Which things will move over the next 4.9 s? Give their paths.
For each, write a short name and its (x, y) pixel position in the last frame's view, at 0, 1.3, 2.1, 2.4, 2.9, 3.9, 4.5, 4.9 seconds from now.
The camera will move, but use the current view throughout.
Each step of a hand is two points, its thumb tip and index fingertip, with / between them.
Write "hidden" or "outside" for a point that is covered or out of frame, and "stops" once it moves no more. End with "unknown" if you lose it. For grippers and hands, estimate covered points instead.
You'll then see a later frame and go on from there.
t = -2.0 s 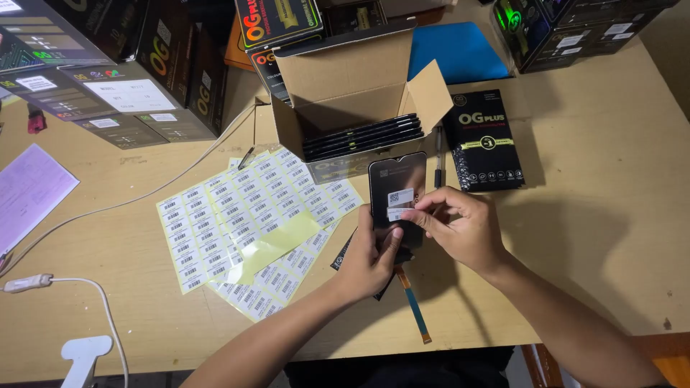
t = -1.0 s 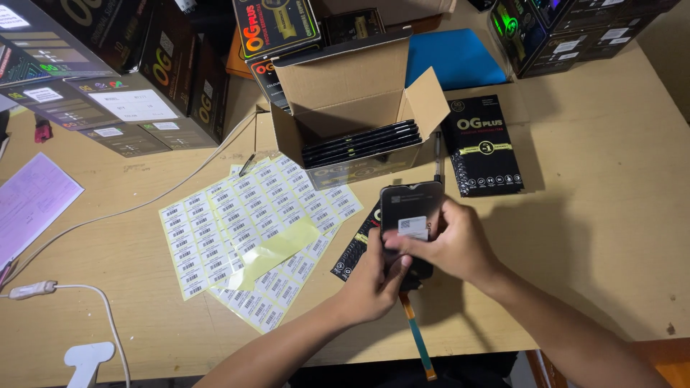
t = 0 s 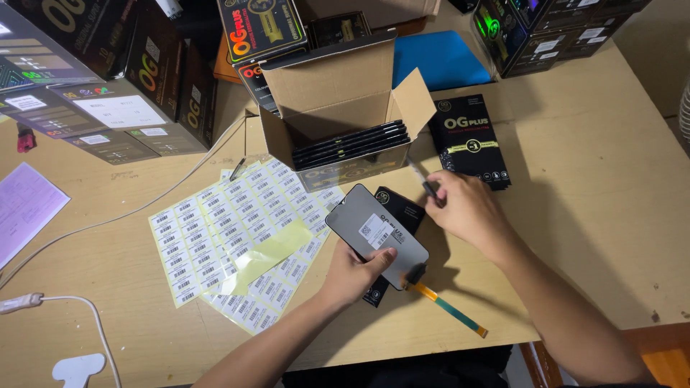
phone display panel with flex cable: (376, 236) (366, 231) stops
black and clear pen: (424, 181) (437, 220) (435, 222) (436, 223) (439, 224) (452, 213) (439, 229) (436, 230)
left hand: (396, 249)/(389, 229) (400, 235)/(390, 233) (394, 232)/(386, 235) (394, 228)/(389, 234) (395, 225)/(388, 233) (397, 235)/(389, 232) stops
right hand: (427, 201)/(427, 187) (388, 212)/(405, 224) (387, 209)/(404, 225) (387, 209)/(406, 224) (390, 208)/(408, 226) (402, 218)/(416, 233) (394, 214)/(416, 233) (391, 213)/(412, 233)

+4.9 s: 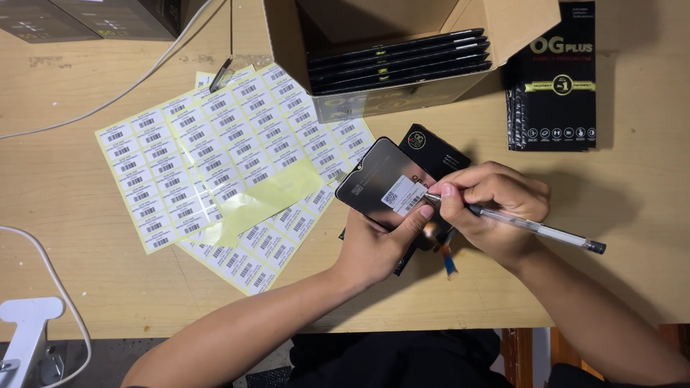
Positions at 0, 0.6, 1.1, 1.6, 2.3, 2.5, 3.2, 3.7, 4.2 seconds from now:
phone display panel with flex cable: (395, 192) (394, 190) (393, 191) (394, 191) (402, 193) (404, 190) (455, 214) (521, 143) (539, 97)
black OG Plus sleeve: (416, 180) (416, 180) (416, 180) (416, 180) (416, 180) (416, 180) (416, 180) (420, 205) (414, 222)
black and clear pen: (515, 221) (512, 220) (512, 222) (511, 222) (558, 192) (543, 151) (501, 179) stops
small white barcode sticker: (411, 200) (409, 199) (409, 199) (410, 199) (412, 200) (412, 198) (452, 220) (523, 146) (543, 101)
left hand: (439, 201)/(425, 191) (441, 203)/(427, 190) (439, 202)/(428, 195) (441, 199)/(430, 191) (438, 205)/(433, 207) (429, 211)/(420, 223) (470, 248)/(458, 218) (451, 245)/(414, 178) (446, 249)/(404, 142)
right hand: (442, 179)/(468, 211) (440, 180)/(464, 210) (441, 179)/(465, 209) (441, 179)/(465, 211) (473, 170)/(495, 200) (483, 164)/(516, 163) (475, 172)/(470, 113) (596, 93)/(597, 57) (625, 81)/(645, 47)

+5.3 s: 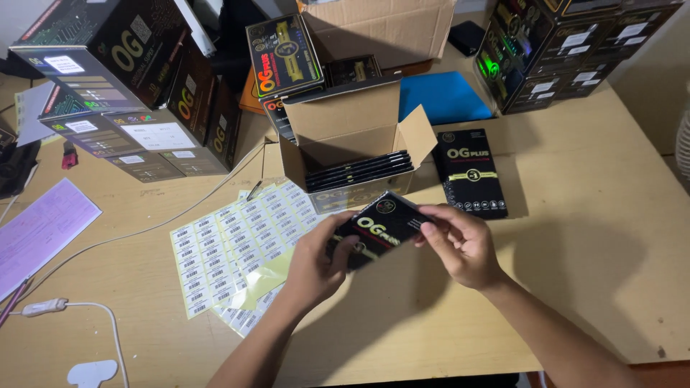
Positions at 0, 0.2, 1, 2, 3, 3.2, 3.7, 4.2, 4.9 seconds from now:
black OG Plus sleeve: (374, 230) (373, 186) hidden hidden hidden hidden hidden hidden hidden
black OG Plus sleeve: (471, 172) (471, 172) (524, 136) (371, 244) (364, 252) (349, 240) stops
phone display panel with printed film: hidden hidden hidden hidden (445, 195) (427, 190) (385, 200) (382, 195) (383, 193)
left hand: (358, 239)/(358, 213) (340, 193)/(350, 187) (385, 223)/(381, 204) (386, 257)/(396, 224) (406, 291)/(403, 239) (397, 283)/(382, 227) (344, 213)/(345, 202) (344, 213)/(347, 205) (361, 224)/(357, 212)
right hand: (424, 227)/(418, 211) (480, 189)/(477, 170) (533, 154)/(556, 139) (419, 259)/(432, 256) (496, 170)/(492, 172) (481, 176)/(470, 170) (431, 211)/(430, 197) (435, 197)/(442, 193) (401, 280)/(406, 281)

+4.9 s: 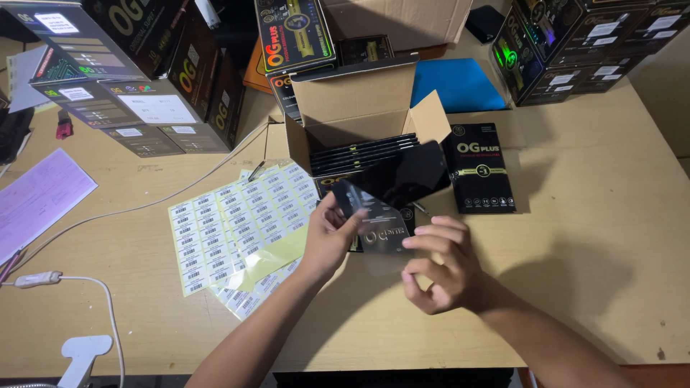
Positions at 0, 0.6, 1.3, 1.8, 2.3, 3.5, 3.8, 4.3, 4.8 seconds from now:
phone display panel with printed film: (392, 180) (397, 174) (398, 182) (399, 186) (390, 183) (407, 234) (417, 224) (407, 204) (400, 191)
left hand: (368, 210)/(364, 198) (368, 222)/(360, 197) (363, 224)/(358, 202) (360, 219)/(354, 199) (359, 223)/(353, 191) (359, 205)/(386, 210) (368, 210)/(394, 209) (359, 208)/(382, 198) (367, 206)/(387, 188)
right hand: (407, 270)/(412, 271) (474, 207)/(479, 210) (478, 230)/(481, 228) (467, 242)/(472, 239) (452, 232)/(455, 231) (475, 206)/(475, 212) (488, 188)/(487, 199) (492, 172)/(485, 183) (379, 264)/(373, 235)

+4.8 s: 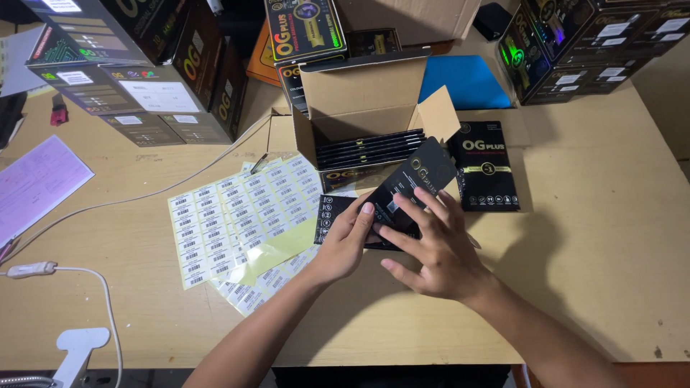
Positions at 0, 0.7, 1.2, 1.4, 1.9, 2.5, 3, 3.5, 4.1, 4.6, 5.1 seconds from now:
phone display panel with printed film: (408, 186) (407, 189) (430, 229) (450, 246) (403, 197) (421, 178) (418, 184) (415, 186) (493, 136) (466, 145) (447, 157)
left hand: (373, 200)/(393, 183) (361, 200)/(379, 186) (385, 224)/(393, 233) (410, 259)/(422, 259) (386, 222)/(390, 218) (413, 245)/(414, 256) (408, 236)/(401, 270) (417, 259)/(407, 256) (424, 259)/(429, 224) (433, 301)/(441, 281) (429, 300)/(428, 276)
right hand: (384, 260)/(379, 230) (484, 181)/(473, 148) (471, 226)/(476, 219) (458, 219)/(469, 225) (423, 231)/(427, 239) (430, 222)/(433, 236) (431, 218)/(434, 236) (422, 234)/(423, 244) (484, 186)/(480, 196) (469, 191)/(465, 201) (450, 202)/(450, 215)

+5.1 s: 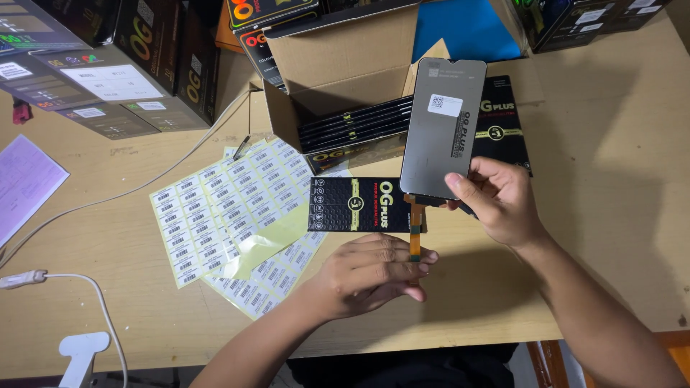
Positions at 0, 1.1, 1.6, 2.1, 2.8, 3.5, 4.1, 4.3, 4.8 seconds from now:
black OG Plus sleeve: (365, 205) (365, 205) (376, 216) (384, 220) (406, 216) stops
phone display panel with printed film: (443, 129) (403, 180) (354, 175) (279, 145) (274, 146) (280, 148) (280, 147) (285, 147) (371, 178)
small white barcode sticker: hidden hidden hidden hidden hidden hidden hidden (324, 224) (417, 199)
left hand: (427, 298)/(424, 272) (408, 248)/(408, 241) (330, 192)/(340, 201) (268, 165)/(281, 161) (268, 168)/(280, 167) (271, 171)/(283, 171) (272, 171)/(283, 173) (277, 172)/(287, 171) (371, 202)/(372, 191)
right hand: (450, 180)/(451, 194) (430, 225)/(427, 242) (396, 238)/(385, 219) (399, 236)/(386, 238) (320, 207)/(319, 186) (341, 196)/(336, 192) (340, 201)/(342, 207) (321, 217)/(344, 218) (421, 198)/(429, 192)

